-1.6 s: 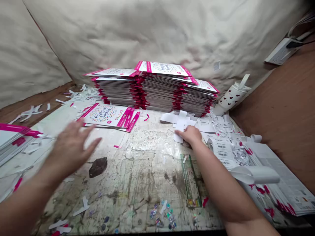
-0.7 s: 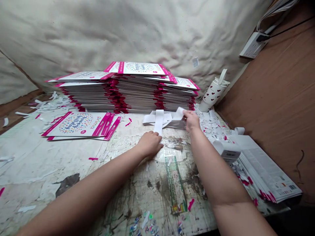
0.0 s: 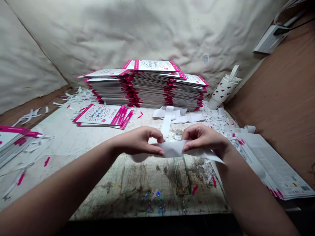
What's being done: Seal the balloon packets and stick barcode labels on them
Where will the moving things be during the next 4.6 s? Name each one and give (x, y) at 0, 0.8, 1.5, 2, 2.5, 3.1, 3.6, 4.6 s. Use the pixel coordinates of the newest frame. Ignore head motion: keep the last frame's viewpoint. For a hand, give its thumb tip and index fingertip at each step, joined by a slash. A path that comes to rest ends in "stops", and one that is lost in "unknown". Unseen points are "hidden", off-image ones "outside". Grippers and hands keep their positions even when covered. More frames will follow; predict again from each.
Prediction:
bundle of pink birthday balloon packets: (102, 115) (106, 116) (136, 122) (158, 115) (146, 120) (158, 50) (143, 63) (140, 158)
white paper band: (172, 149) (144, 160) (129, 194) (129, 194) (129, 194) (148, 154) (163, 164) (102, 135)
left hand: (164, 153)/(160, 151) (102, 124)/(114, 114) (126, 116)/(133, 113) (146, 125)/(136, 105) (140, 121)/(143, 117) (150, 185)/(155, 169) (147, 173)/(159, 172) (123, 142)/(133, 135)
right hand: (183, 149)/(183, 147) (181, 170)/(171, 165) (180, 125)/(182, 113) (160, 122)/(159, 120) (174, 123)/(175, 106) (172, 60)/(165, 53) (153, 69)/(150, 67) (166, 154)/(150, 146)

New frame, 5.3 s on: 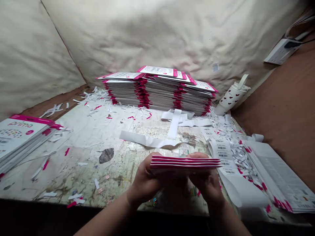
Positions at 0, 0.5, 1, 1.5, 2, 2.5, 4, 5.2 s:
bundle of pink birthday balloon packets: (182, 165) (256, 161) (230, 148) (162, 154) (156, 159) (161, 154) stops
white paper band: (150, 141) (151, 140) (157, 151) (140, 151) (137, 154) (142, 154) (142, 154) (180, 152)
long backing strip of barcode labels: (224, 156) (224, 156) (224, 156) (224, 156) (224, 156) (231, 164) (242, 158) (209, 155)
barcode sticker: hidden hidden hidden hidden hidden hidden (244, 161) (193, 121)
left hand: (174, 177)/(168, 167) (157, 152)/(160, 144) (148, 161)/(151, 145) (140, 167)/(142, 152) (128, 166)/(134, 155) unknown
right hand: (188, 175)/(186, 166) (271, 167)/(269, 151) (237, 148)/(225, 145) (169, 148)/(169, 142) (166, 152)/(170, 141) (244, 170)/(249, 167) (254, 174)/(256, 168) (187, 152)/(198, 130)

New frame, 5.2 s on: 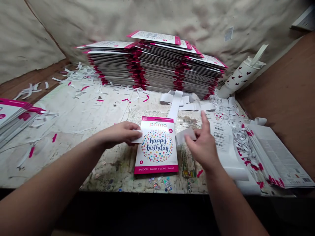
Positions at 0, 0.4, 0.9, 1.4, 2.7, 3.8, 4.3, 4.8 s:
bundle of pink birthday balloon packets: (157, 146) (158, 148) (160, 149) (160, 148) (164, 146) (146, 144) outside (2, 105)
white paper band: (181, 136) (157, 137) (162, 140) (164, 139) (157, 141) (148, 134) hidden hidden
barcode sticker: (197, 102) (160, 118) (164, 125) (163, 129) (167, 139) (157, 137) hidden hidden
left hand: (144, 138)/(138, 139) (158, 138)/(152, 139) (160, 142)/(158, 143) (164, 138)/(164, 143) (171, 164)/(167, 146) (148, 148)/(142, 124) outside (87, 126)/(89, 115)
right hand: (188, 136)/(202, 113) (164, 145)/(165, 124) (169, 153)/(167, 131) (170, 154)/(167, 133) (171, 137)/(176, 137) (170, 135)/(170, 133) (157, 134)/(154, 134) (174, 112)/(176, 111)

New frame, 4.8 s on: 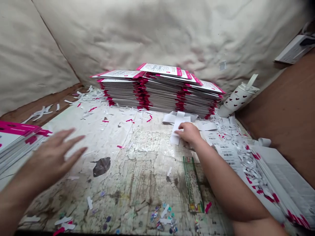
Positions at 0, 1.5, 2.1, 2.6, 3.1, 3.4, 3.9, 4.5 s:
white paper band: (206, 127) (190, 126) (177, 150) (168, 153) (169, 148) (170, 145) (172, 132) (168, 170)
white paper band: hidden hidden hidden hidden hidden hidden (172, 141) (161, 138)
left hand: (93, 152)/(96, 139) (174, 144)/(175, 137) (164, 146)/(160, 146) (147, 154)/(150, 145) (161, 152)/(163, 143) (163, 151)/(164, 140) (164, 137)/(164, 132) (139, 165)/(135, 167)
right hand: (178, 133)/(179, 131) (201, 128)/(196, 125) (194, 151)/(194, 150) (184, 149)/(180, 148) (173, 144)/(175, 146) (174, 141)/(176, 144) (169, 139)/(168, 129) (185, 130)/(185, 125)

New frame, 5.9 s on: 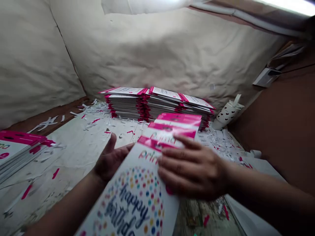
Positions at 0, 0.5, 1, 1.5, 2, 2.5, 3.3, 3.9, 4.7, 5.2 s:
bundle of pink birthday balloon packets: (145, 180) (203, 200) (204, 214) (227, 189) (163, 185) (182, 172) stops
white paper band: hidden (131, 189) (131, 189) (131, 189) (139, 182) (146, 179) (146, 179) (146, 179) (139, 180) (145, 175)
long backing strip of barcode labels: (222, 164) (222, 164) (222, 164) (222, 164) (222, 164) (243, 190) (257, 186) (254, 185) (230, 184) (230, 184)
barcode sticker: hidden hidden hidden hidden hidden hidden (240, 179) (243, 177) (170, 147) (194, 147)
left hand: (137, 150)/(149, 151) (177, 218)/(165, 172) (184, 235)/(172, 182) (159, 199)/(163, 184) (126, 194)/(132, 178) unknown
right hand: (175, 176)/(157, 179) (213, 212)/(215, 184) (196, 220)/(204, 199) (233, 194)/(233, 183) (165, 172)/(167, 165) (254, 193)/(262, 199) (254, 182)/(253, 180) (256, 185)/(252, 179) (182, 179)/(174, 154) (188, 174)/(195, 153)

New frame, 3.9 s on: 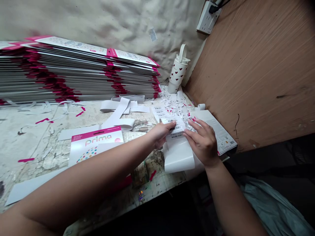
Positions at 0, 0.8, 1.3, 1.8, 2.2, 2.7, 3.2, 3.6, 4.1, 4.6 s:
bundle of pink birthday balloon packets: (96, 151) (96, 151) (96, 151) (72, 183) (80, 177) (78, 180) (83, 174) (85, 173) stops
white paper band: (32, 186) (41, 186) (10, 187) (71, 170) (81, 166) (81, 169) (78, 171) (77, 169) (76, 170) (70, 169)
long backing strip of barcode labels: (176, 138) (128, 152) stops
barcode sticker: (177, 133) (93, 128) (124, 118) (82, 147) (90, 149) (85, 150) (95, 148) (97, 158) (97, 161) (100, 158)
left hand: (177, 122)/(180, 123) (39, 197)/(43, 177) (49, 177)/(52, 177) (90, 165)/(85, 169) (95, 163)/(92, 164) (94, 161)/(100, 166) (109, 190)/(104, 168) (107, 188)/(102, 168) (110, 192)/(113, 171) (72, 179)/(69, 165)
right hand: (187, 135)/(184, 132) (119, 157)/(98, 135) (123, 149)/(126, 125) (103, 181)/(88, 154) (107, 182)/(99, 157) (106, 184)/(94, 159) (105, 176)/(100, 150) (100, 156)/(113, 152) (101, 163)/(104, 153) (114, 168)/(120, 151)

